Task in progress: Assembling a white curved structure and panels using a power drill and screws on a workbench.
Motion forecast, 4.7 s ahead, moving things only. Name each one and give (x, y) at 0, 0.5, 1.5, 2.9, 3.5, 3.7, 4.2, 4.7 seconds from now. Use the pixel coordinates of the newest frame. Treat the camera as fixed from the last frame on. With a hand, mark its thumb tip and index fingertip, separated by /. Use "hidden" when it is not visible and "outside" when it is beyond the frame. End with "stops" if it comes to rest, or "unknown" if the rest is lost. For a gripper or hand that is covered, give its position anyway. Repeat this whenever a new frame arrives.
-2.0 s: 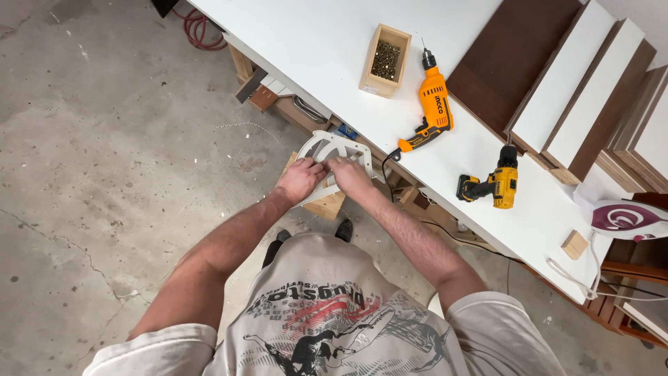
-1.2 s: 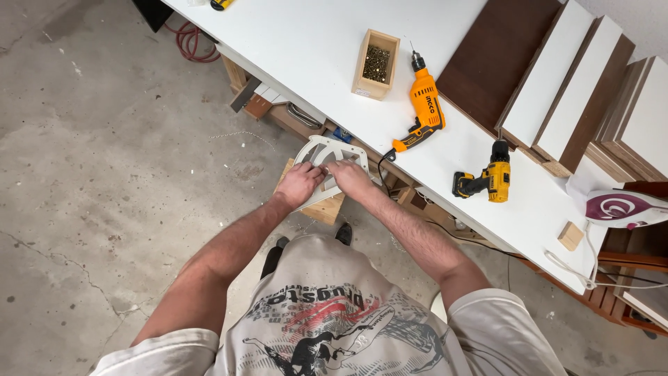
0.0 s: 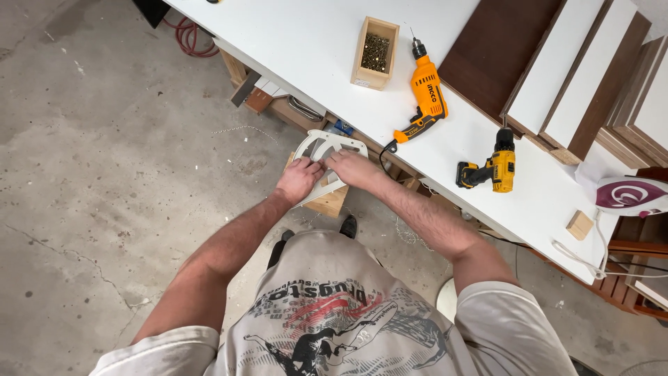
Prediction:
yellow and black cordless drill: (501, 168) (501, 168) (461, 145) (342, 146) (347, 141) (345, 143) (347, 145) (430, 142)
right hand: (330, 168)/(332, 164) (327, 171)/(332, 175) (436, 154)/(438, 151) (351, 162)/(360, 155) (356, 158)/(364, 153) (356, 160)/(364, 155) (354, 164)/(364, 159) (406, 147)/(412, 138)

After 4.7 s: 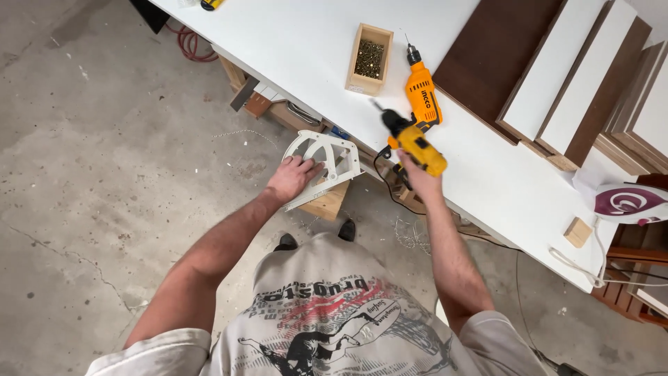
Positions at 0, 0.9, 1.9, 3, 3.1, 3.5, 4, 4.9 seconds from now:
white panel rack with curved end brackets: (324, 165) (314, 169) (312, 167) (313, 184) stops
yellow and black cordless drill: (417, 149) (484, 154) (480, 150) stops
orange corded drill: (422, 95) (422, 95) (430, 94) (301, 150) (302, 149) (301, 148) (301, 151) (299, 153)
left hand: (312, 171)/(319, 166) (286, 166)/(284, 167) (283, 160)/(280, 169) (294, 178)/(295, 164) (293, 176)/(294, 163) (295, 176)/(294, 163) (293, 176)/(292, 167) (283, 173)/(281, 173)
right hand: (397, 154)/(402, 144) (459, 157)/(480, 159) (438, 117)/(424, 125) (330, 162)/(347, 156) (329, 160)/(346, 155) (327, 160)/(344, 155) (327, 165)/(343, 158) (325, 169)/(340, 158)

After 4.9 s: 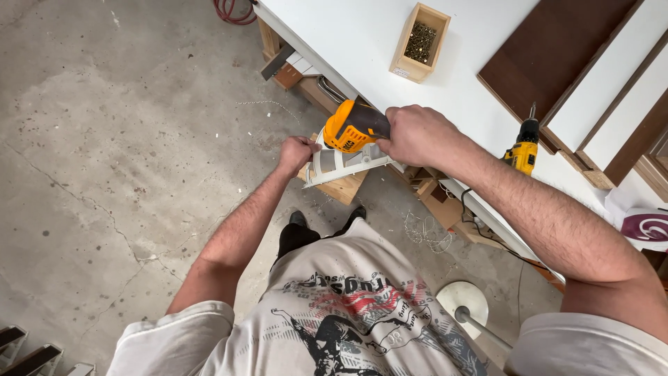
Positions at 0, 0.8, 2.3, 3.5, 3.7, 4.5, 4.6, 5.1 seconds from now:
yellow and black cordless drill: (522, 154) (522, 154) (522, 154) (522, 154) (529, 149) (530, 128) (528, 127) (483, 139)
orange corded drill: (349, 127) (346, 129) (470, 100) (466, 85) stops
small screw: hidden hidden hidden hidden hidden hidden (447, 61) (401, 89)
left hand: (319, 147)/(317, 146) (319, 149)/(318, 149) (342, 137)/(341, 122) (414, 45)/(410, 52) (415, 45)/(410, 50) (437, 47)/(442, 47) (442, 59)/(443, 60) (393, 89)/(402, 83)
right hand: (382, 146)/(397, 137) (372, 149)/(389, 139) (479, 118)/(463, 121) (473, 168)/(486, 176) (489, 151)/(516, 158) (494, 124)/(489, 144) (484, 128)/(482, 149) (444, 144)/(444, 158)

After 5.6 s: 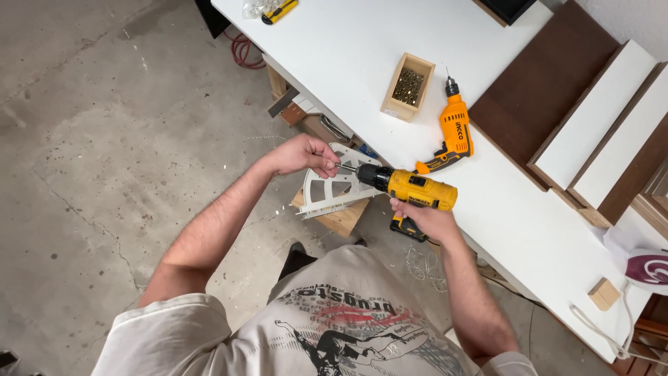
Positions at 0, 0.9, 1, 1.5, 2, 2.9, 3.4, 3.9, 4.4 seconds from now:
white panel rack with curved end brackets: (336, 184) (336, 184) (336, 184) (338, 191) (341, 194) (339, 187) (350, 180) stops
yellow and black cordless drill: (415, 189) (328, 160) (328, 159) (332, 159) (337, 158) (332, 163) (475, 190) (530, 209) (520, 212)
left hand: (332, 168)/(338, 163) (320, 179)/(318, 178) (320, 179)/(318, 179) (321, 187)/(319, 179) (323, 183)/(321, 179) (323, 181)/(321, 179) (324, 178)/(324, 177) (322, 180)/(320, 179) (303, 166)/(305, 164)
right hand: (393, 202)/(396, 210) (335, 181)/(346, 178) (334, 179)/(345, 177) (337, 179)/(347, 175) (344, 175)/(352, 171) (343, 175)/(347, 172) (450, 187)/(461, 180) (514, 199)/(515, 197) (391, 218)/(393, 210)

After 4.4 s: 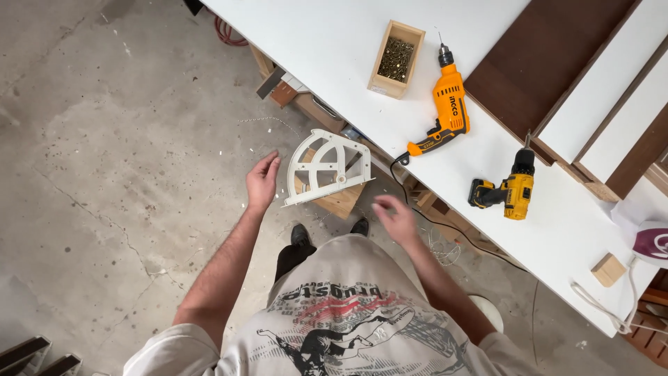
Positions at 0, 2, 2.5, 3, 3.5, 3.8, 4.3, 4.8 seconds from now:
white panel rack with curved end brackets: (327, 167) (390, 196) (253, 166) (219, 157) (277, 167) (303, 174) (321, 177) (322, 179)
left hand: (277, 159)/(279, 156) (233, 164)/(247, 159) (100, 86)/(95, 74) (269, 168)/(263, 144) (311, 177)/(306, 167) (334, 184)/(331, 175) (346, 187)/(348, 177) (350, 189)/(350, 181)
right hand: (372, 206)/(375, 198) (556, 219)/(575, 185) (403, 237)/(415, 224) (341, 200)/(349, 187) (312, 182)/(319, 179) (334, 187)/(340, 185) (342, 186)/(344, 180) (339, 193)/(341, 186)

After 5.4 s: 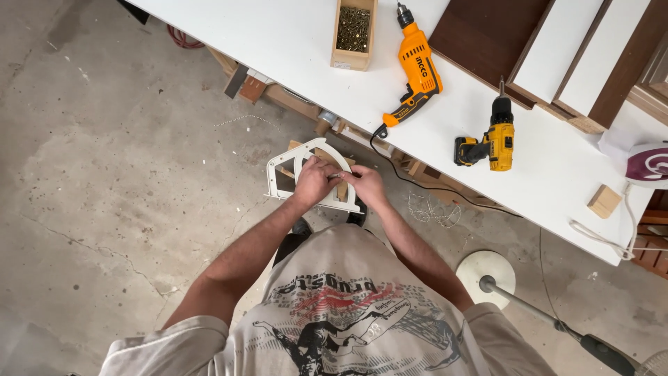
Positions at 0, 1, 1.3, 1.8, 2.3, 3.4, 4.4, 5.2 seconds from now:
orange corded drill: (419, 63) (419, 63) (419, 63) (419, 63) (419, 63) (419, 63) (447, 109) (356, 188)
left hand: (341, 182)/(341, 172) (302, 179)/(298, 168) (311, 180)/(313, 178) (315, 182)/(315, 182) (326, 182)/(332, 178) (325, 178)/(333, 172) (326, 183)/(328, 181) (332, 183)/(334, 180)
right hand: (342, 173)/(348, 170) (341, 173)/(349, 169) (338, 171)/(346, 167) (346, 171)/(354, 168) (345, 172)/(352, 169) (410, 14)/(416, 18) (445, 149)/(465, 139) (387, 210)/(400, 185)

